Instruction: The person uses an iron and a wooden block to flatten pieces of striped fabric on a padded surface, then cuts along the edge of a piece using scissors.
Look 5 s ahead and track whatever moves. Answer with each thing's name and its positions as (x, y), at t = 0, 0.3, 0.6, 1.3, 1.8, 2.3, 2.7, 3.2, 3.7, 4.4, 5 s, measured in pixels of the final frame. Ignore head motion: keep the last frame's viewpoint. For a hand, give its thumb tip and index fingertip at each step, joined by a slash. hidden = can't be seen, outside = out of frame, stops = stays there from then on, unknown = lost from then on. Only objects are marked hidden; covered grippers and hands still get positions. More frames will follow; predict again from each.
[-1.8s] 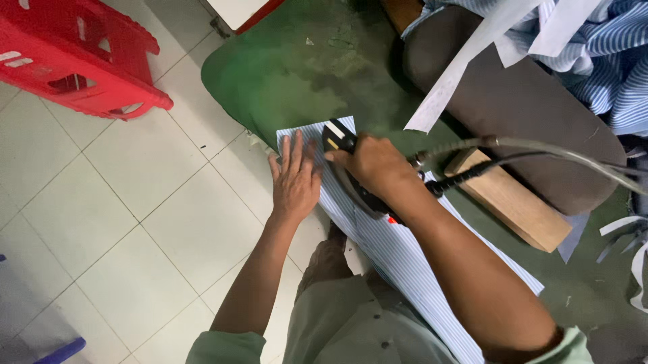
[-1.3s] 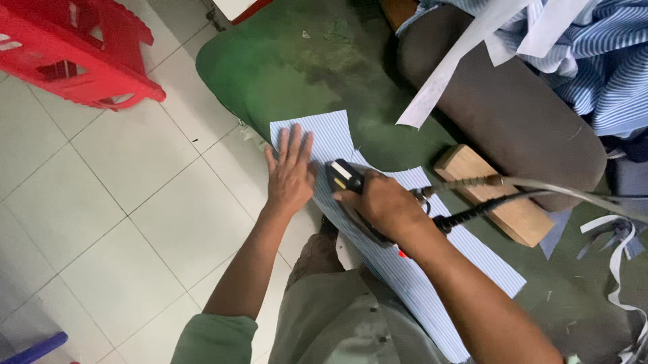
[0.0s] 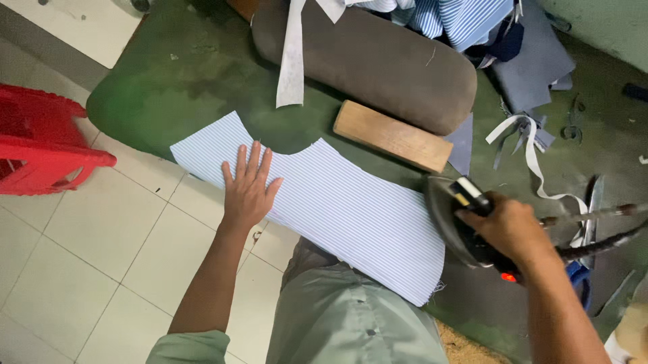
black steam iron: (471, 224) (538, 197) (543, 195) stops
wooden block: (393, 136) (393, 136) (393, 136) (340, 160) (267, 155) (422, 185) (416, 159) (411, 88) (431, 59) stops
blue striped garment panel: (322, 204) (322, 204) (322, 204) (322, 204) (322, 204) (322, 204) (322, 204) (315, 208) (335, 197) (355, 220) (348, 220)
left hand: (281, 179)/(269, 150) (280, 180)/(268, 151) (281, 181)/(266, 151) (253, 195)/(240, 171) (195, 171)/(167, 164) (199, 175)/(197, 178) (203, 178)/(177, 169) (311, 183)/(301, 151) (287, 169)/(286, 162) (335, 237)/(319, 202) (349, 218)/(336, 185)
right hand: (461, 215)/(474, 204) (553, 203)/(571, 205) (523, 238)/(546, 223) (340, 186)/(333, 156) (276, 179)/(267, 154) (420, 212)/(428, 186) (416, 184)/(426, 159) (410, 125)/(423, 90) (380, 244)/(394, 210) (348, 175)/(352, 172) (363, 166)/(368, 156)

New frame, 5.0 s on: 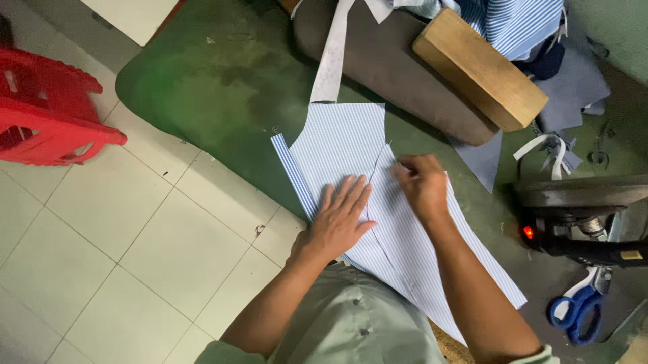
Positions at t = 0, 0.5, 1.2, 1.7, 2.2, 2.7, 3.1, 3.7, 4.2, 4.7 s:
black steam iron: (583, 215) (583, 215) (581, 205) (412, 205) (399, 193) (383, 177) (423, 195) (504, 235) (586, 208) (588, 211)
blue striped garment panel: (391, 220) (391, 220) (391, 220) (391, 220) (391, 220) (391, 220) (391, 220) (391, 220) (403, 229) (492, 317)
left hand: (376, 221)/(367, 187) (383, 208)/(379, 172) (347, 184)/(336, 155) (367, 203)/(356, 167) (347, 191)/(338, 163) (347, 198)/(338, 168) (384, 197)/(380, 162) (384, 195)/(373, 158) (296, 166)/(281, 168) (445, 255)/(447, 229)
right hand: (393, 171)/(400, 161) (398, 221)/(413, 200) (568, 231)/(578, 230) (391, 186)/(413, 192) (374, 174)/(399, 178) (358, 155)/(381, 160) (404, 167)/(425, 175) (496, 225)/(506, 228) (564, 232)/(575, 232) (451, 260)/(453, 227)

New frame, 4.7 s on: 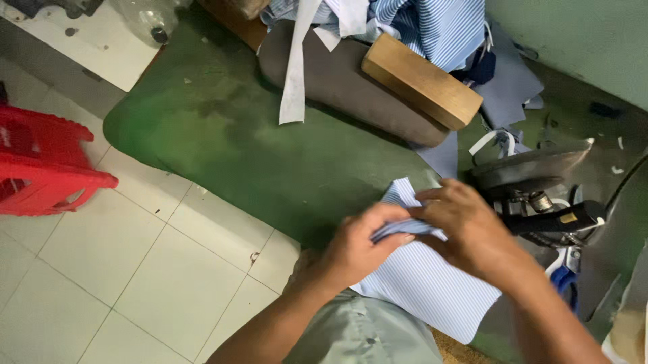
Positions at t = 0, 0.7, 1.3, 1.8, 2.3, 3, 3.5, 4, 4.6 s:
blue striped garment panel: (420, 268) (340, 162) (310, 177) (291, 177) stops
blue-handled scissors: (566, 268) (566, 268) (566, 268) (566, 268) (566, 268) (511, 300) (469, 324) (417, 280) (411, 271)
left hand: (406, 240)/(404, 216) (206, 118)/(214, 117) (224, 172)/(230, 170) (334, 207)/(324, 175) (372, 239)/(369, 228) (413, 274)/(392, 253) (394, 261)/(388, 262) stops
right hand: (409, 242)/(405, 211) (506, 237)/(492, 230) (359, 292)/(355, 277) (360, 270)/(375, 232) (553, 300)/(580, 296) unknown

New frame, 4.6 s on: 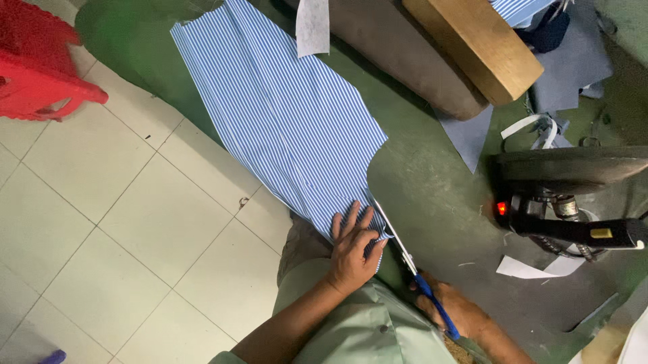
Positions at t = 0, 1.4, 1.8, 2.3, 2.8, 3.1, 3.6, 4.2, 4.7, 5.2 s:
blue-handled scissors: (414, 271) (403, 271) (395, 264) (403, 263) (396, 264) (392, 267) (389, 263) (376, 264) (363, 257) (376, 253)
left hand: (384, 240)/(376, 240) (381, 238)/(372, 237) (379, 238)/(370, 235) (374, 240)/(366, 237) (375, 239)/(366, 237) (374, 239)/(364, 236) (370, 238)/(362, 236) (358, 229)/(353, 223) (351, 225)/(347, 218) (346, 221)/(344, 215)
right hand: (415, 295)/(410, 289) (403, 303)/(401, 299) (392, 297)/(390, 291) (399, 295)/(390, 279) (394, 298)/(387, 286) (387, 299)/(383, 290) (385, 294)/(378, 289) (366, 295)/(362, 292) (351, 290)/(349, 284) (364, 286)/(361, 282)

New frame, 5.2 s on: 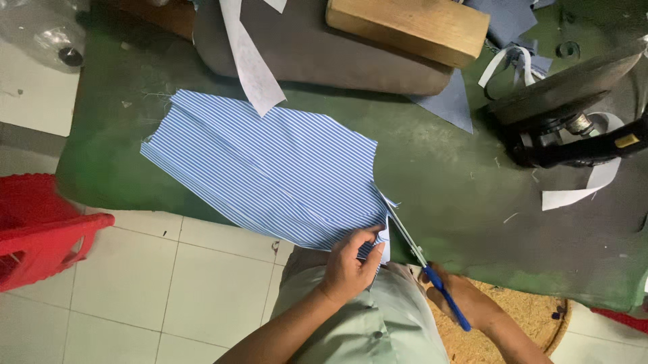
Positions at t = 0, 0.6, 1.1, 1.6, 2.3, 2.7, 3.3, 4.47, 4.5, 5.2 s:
blue striped garment panel: (275, 172) (275, 171) (273, 170) (272, 169) (275, 172) (276, 175) (270, 166) (273, 169) (273, 169) (297, 182)
blue-handled scissors: (423, 263) (407, 271) (401, 268) (412, 275) (418, 280) (430, 285) (405, 266) (421, 264) (437, 267) (553, 235)
left hand: (380, 245)/(375, 239) (366, 240)/(360, 234) (357, 237)/(351, 231) (365, 233)/(359, 230) (384, 219)/(373, 195) (369, 212)/(376, 205) (365, 211)/(374, 206) (385, 225)/(381, 202) (387, 229)/(383, 203) (429, 283)/(433, 266)
right hand: (426, 288)/(421, 284) (408, 298)/(404, 292) (397, 293)/(395, 288) (403, 301)/(397, 291) (411, 302)/(414, 300) (429, 313)/(422, 305) (402, 289)/(396, 280) (403, 284)/(400, 280) (413, 285)/(411, 282) (518, 242)/(556, 248)

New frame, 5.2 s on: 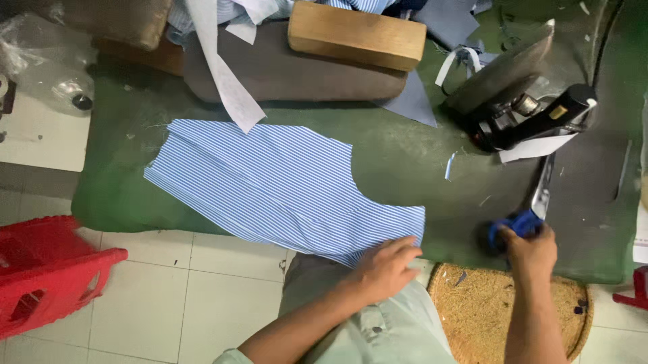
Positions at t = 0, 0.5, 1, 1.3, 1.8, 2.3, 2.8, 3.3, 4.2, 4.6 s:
blue striped garment panel: (283, 190) (289, 191) (289, 191) (290, 196) (339, 192) (300, 185) (292, 190) (284, 192) (216, 158) (181, 140)
crumpled blue striped fabric: (359, 6) (359, 6) (359, 6) (359, 6) (359, 6) (359, 6) (359, 6) (359, 6) (359, 6) outside
left hand: (414, 270)/(417, 254) (301, 207)/(280, 174) (293, 201)/(269, 175) (207, 195)/(192, 205) (247, 228)/(250, 224) (189, 212)/(199, 213) (189, 229)/(196, 228) (162, 188)/(161, 201) (166, 188)/(162, 177) (190, 171)/(175, 143)
right hand: (498, 226)/(536, 227) (442, 237)/(454, 235) (410, 237)/(430, 234) (426, 229)/(423, 231) (399, 234)/(403, 219) (408, 227)/(404, 221) (423, 238)/(419, 233) (430, 208)/(422, 200) (243, 94)/(227, 76) outside

